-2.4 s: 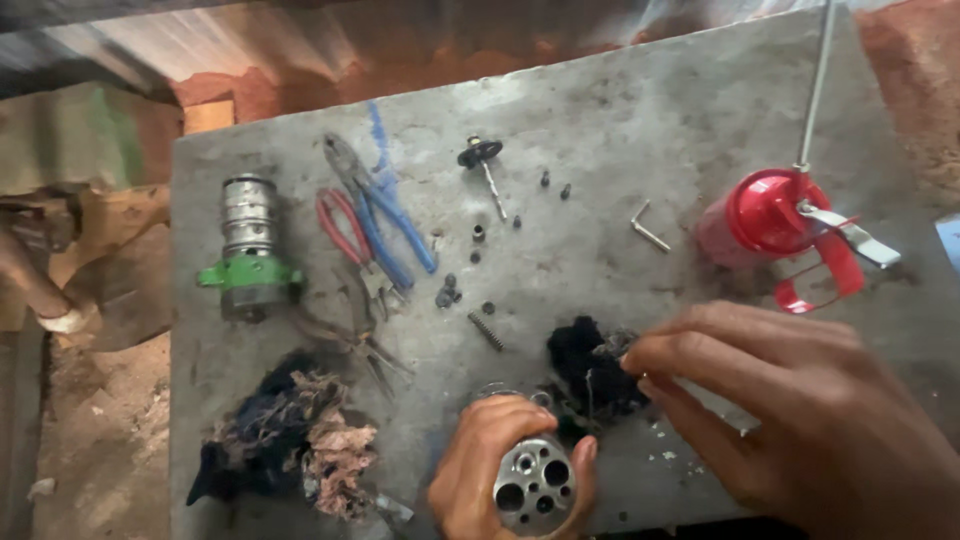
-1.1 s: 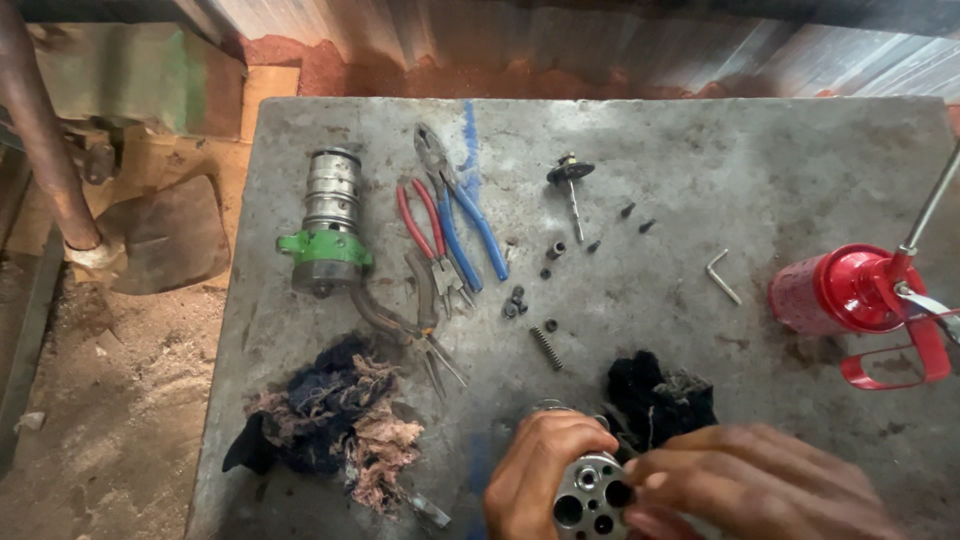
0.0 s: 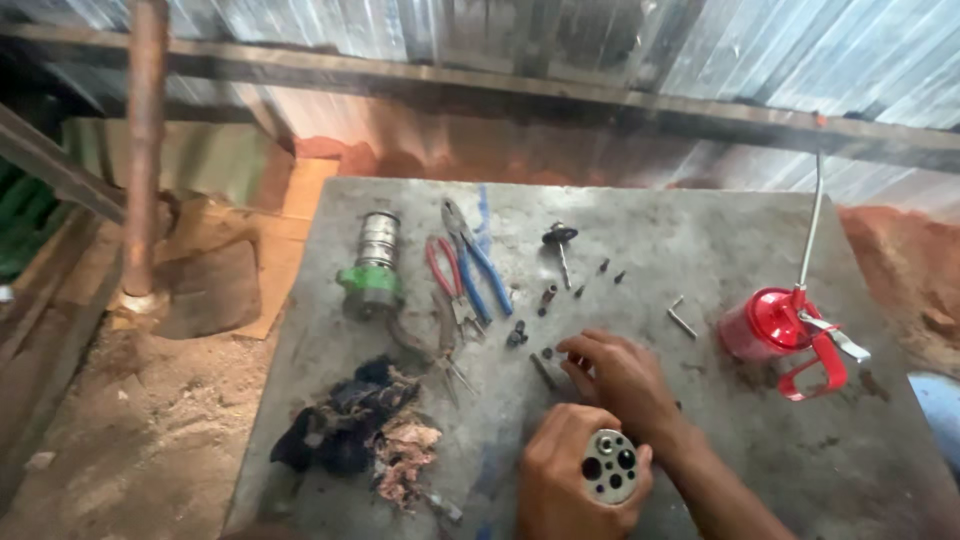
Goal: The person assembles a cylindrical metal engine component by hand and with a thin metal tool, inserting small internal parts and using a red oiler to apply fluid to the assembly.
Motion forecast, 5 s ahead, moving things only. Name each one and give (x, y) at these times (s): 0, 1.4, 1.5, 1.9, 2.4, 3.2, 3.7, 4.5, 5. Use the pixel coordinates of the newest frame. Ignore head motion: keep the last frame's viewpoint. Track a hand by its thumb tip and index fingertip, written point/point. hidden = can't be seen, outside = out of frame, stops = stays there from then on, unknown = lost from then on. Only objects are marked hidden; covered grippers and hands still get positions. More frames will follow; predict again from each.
cylindrical metal engine component with holes: (607, 467) (573, 433) (559, 424) (575, 375) (537, 366) (546, 375) (560, 395) (571, 404) (570, 402)
small dark metal ring: (547, 354) (630, 354) (645, 352) (643, 364) (644, 361) (644, 376) (607, 383) stops
left hand: (644, 451)/(611, 429) (618, 421)/(582, 401) (610, 415)/(574, 400) (621, 377)/(588, 363) (584, 358)/(560, 348) (590, 371)/(568, 356) (597, 387)/(594, 367) (610, 396)/(608, 370) (609, 393)/(604, 367)
right hand: (564, 367)/(564, 353) (648, 360)/(637, 343) (673, 352)/(661, 333) (673, 361)/(660, 338) (661, 364)/(643, 343) (660, 395)/(647, 368) (620, 393)/(613, 380) (616, 391)/(614, 387) (614, 386)/(610, 376)

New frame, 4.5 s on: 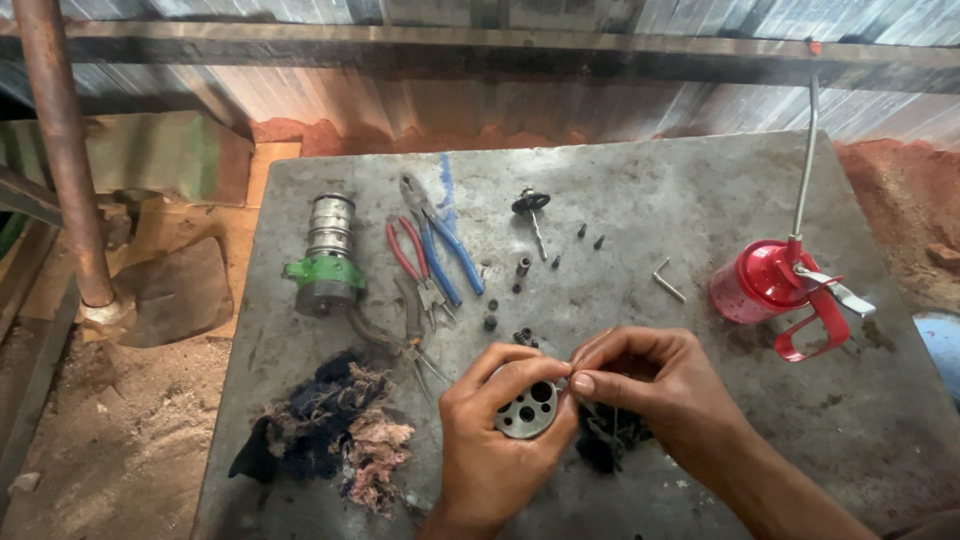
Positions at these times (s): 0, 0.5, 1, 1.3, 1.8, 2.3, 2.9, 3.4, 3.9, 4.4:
small dark metal ring: (570, 376) (573, 369) (551, 323) stops
small dark metal sleeve: (516, 288) (516, 288) (516, 288) (516, 288) (525, 289) (551, 293) (605, 343) (600, 335) (572, 318) (563, 323)
left hand: (572, 392)/(566, 363) (570, 389)/(561, 360) (556, 378)/(543, 359) (550, 376)/(537, 357) (557, 383)/(547, 364) stops
right hand: (583, 383)/(582, 377) (583, 375)/(579, 363) (553, 325)/(554, 313) (584, 303)/(588, 285) (522, 297)/(526, 288) (553, 304)/(550, 295) (621, 347)/(602, 337) (615, 336)/(600, 332) (581, 318)/(571, 308) (576, 326)/(576, 308)

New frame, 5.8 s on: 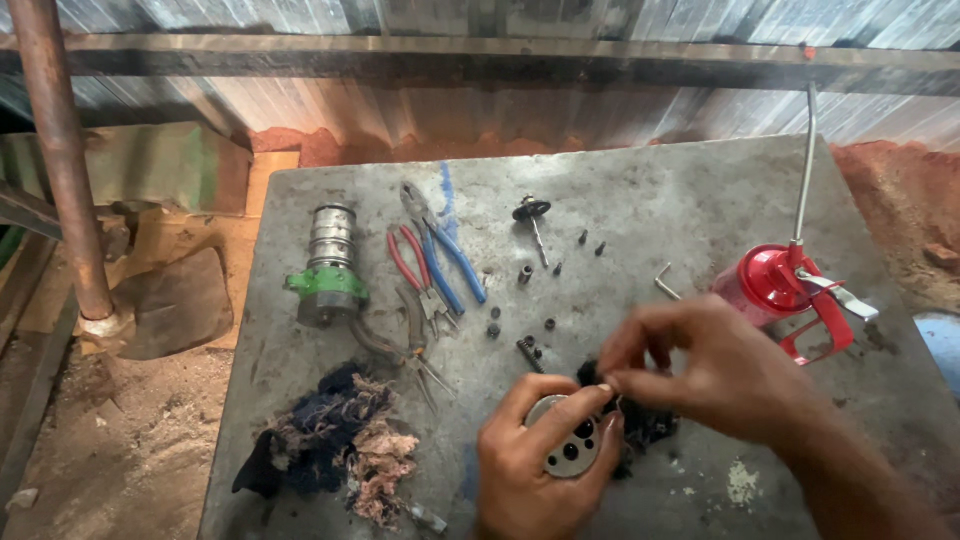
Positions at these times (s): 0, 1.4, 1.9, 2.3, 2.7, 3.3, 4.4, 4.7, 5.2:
cylindrical metal engine component with holes: (566, 441) (561, 435) (561, 428) (551, 428) (556, 432) (550, 437) (562, 437) stops
brown-handled needle-nose pliers: (414, 357) (414, 357) (414, 357) (414, 357) (414, 357) (405, 306) (695, 363) stops
left hand: (618, 419)/(605, 386) (608, 417)/(595, 386) (604, 411)/(592, 382) (592, 408)/(578, 383) (592, 414)/(583, 386) (589, 417)/(578, 395) (612, 424)/(602, 392) (616, 429)/(608, 397) (615, 429)/(607, 397)
right hand: (619, 383)/(617, 373) (619, 351)/(612, 339) (619, 278)/(627, 258) (469, 305)/(437, 288) (422, 314)/(422, 319) (441, 298)/(440, 286) (779, 306)/(772, 269) (781, 312)/(772, 256) (771, 316)/(768, 268)

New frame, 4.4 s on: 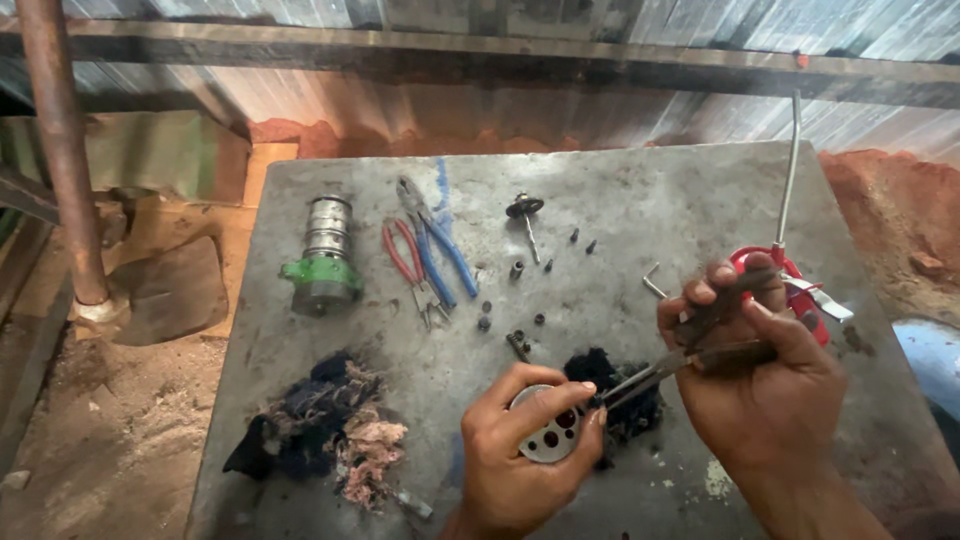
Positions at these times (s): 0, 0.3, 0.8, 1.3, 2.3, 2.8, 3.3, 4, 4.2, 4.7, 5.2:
cylindrical metal engine component with holes: (546, 428) (546, 433) (547, 433) (546, 434) (526, 419) (518, 417) (534, 424) (525, 418) (520, 422) (536, 430) (542, 435)
brown-handled needle-nose pliers: (678, 359) (678, 357) (678, 358) (677, 358) (665, 347) (697, 335) (675, 338) (770, 359) (815, 368) (670, 354) (671, 361)
small dark metal sleeve: (597, 401) (598, 406) (597, 406) (595, 406) (570, 388) (565, 386) (585, 394) (574, 385) (568, 392) (584, 401) (591, 408)
left hand: (595, 416)/(585, 384) (599, 421)/(592, 389) (598, 421)/(591, 390) (600, 420)/(589, 389) (575, 400)/(560, 374) (567, 398)/(555, 373) (586, 408)/(578, 378) (575, 400)/(563, 376) (568, 402)/(557, 377) (586, 417)/(576, 385) (593, 420)/(584, 391)
right hand: (761, 304)/(756, 268) (762, 309)/(756, 255) (753, 314)/(752, 266) (747, 315)/(748, 267) (652, 369)/(663, 322) (758, 312)/(767, 214) (742, 298)/(750, 241) (905, 444)/(939, 309) (845, 379)/(887, 232) (736, 323)/(745, 272) (734, 327)/(746, 273)

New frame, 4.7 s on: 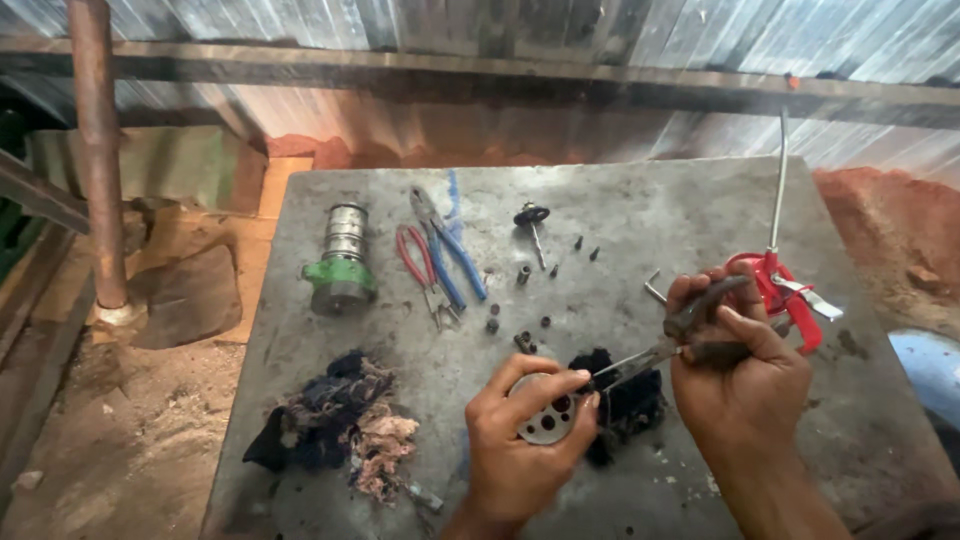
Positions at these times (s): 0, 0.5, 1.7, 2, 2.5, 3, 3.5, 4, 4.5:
cylindrical metal engine component with holes: (545, 413) (550, 417) (541, 414) (544, 413) (546, 414) (547, 414) (547, 417) (554, 430) (554, 432)
brown-handled needle-nose pliers: (669, 347) (670, 352) (657, 376) (654, 381) (651, 387) (649, 384) (644, 387) (678, 428) (618, 439)
small dark metal sleeve: (590, 386) (596, 392) (586, 386) (586, 390) (589, 391) (592, 390) (590, 392) (610, 410) (569, 421)
left hand: (591, 401)/(582, 370) (597, 404)/(589, 375) (594, 404)/(577, 366) (599, 404)/(584, 369) (599, 406)/(586, 368) (599, 407)/(585, 371) (598, 409)/(584, 372) (611, 425)/(559, 350) (612, 425)/(561, 352)
right hand: (730, 317)/(738, 270) (728, 320)/(739, 270) (713, 386)/(786, 344) (707, 392)/(776, 358) (708, 404)/(784, 363) (694, 408)/(789, 337) (686, 415)/(785, 335) (749, 414)/(786, 379) (721, 420)/(702, 427)

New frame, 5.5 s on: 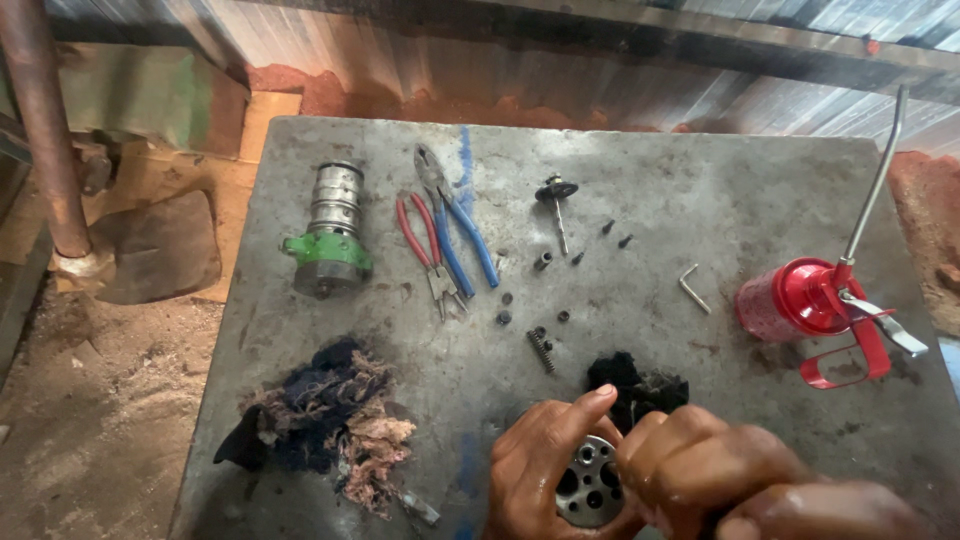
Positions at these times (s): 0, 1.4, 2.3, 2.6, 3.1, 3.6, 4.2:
brown-handled needle-nose pliers: hidden (768, 508) (645, 500) (634, 494) (656, 514) (826, 420) hidden
left hand: (660, 488)/(602, 387) (645, 465)/(591, 387) (656, 470)/(611, 396) (647, 473)/(610, 393) (655, 470)/(603, 394) (652, 463)/(600, 391) (650, 457)/(591, 378)
right hand: outside/(761, 505) (830, 454)/(836, 457) (675, 467)/(740, 492) (690, 472)/(728, 464) (673, 460)/(686, 452) (778, 431)/(812, 395) (619, 375)/(654, 316)

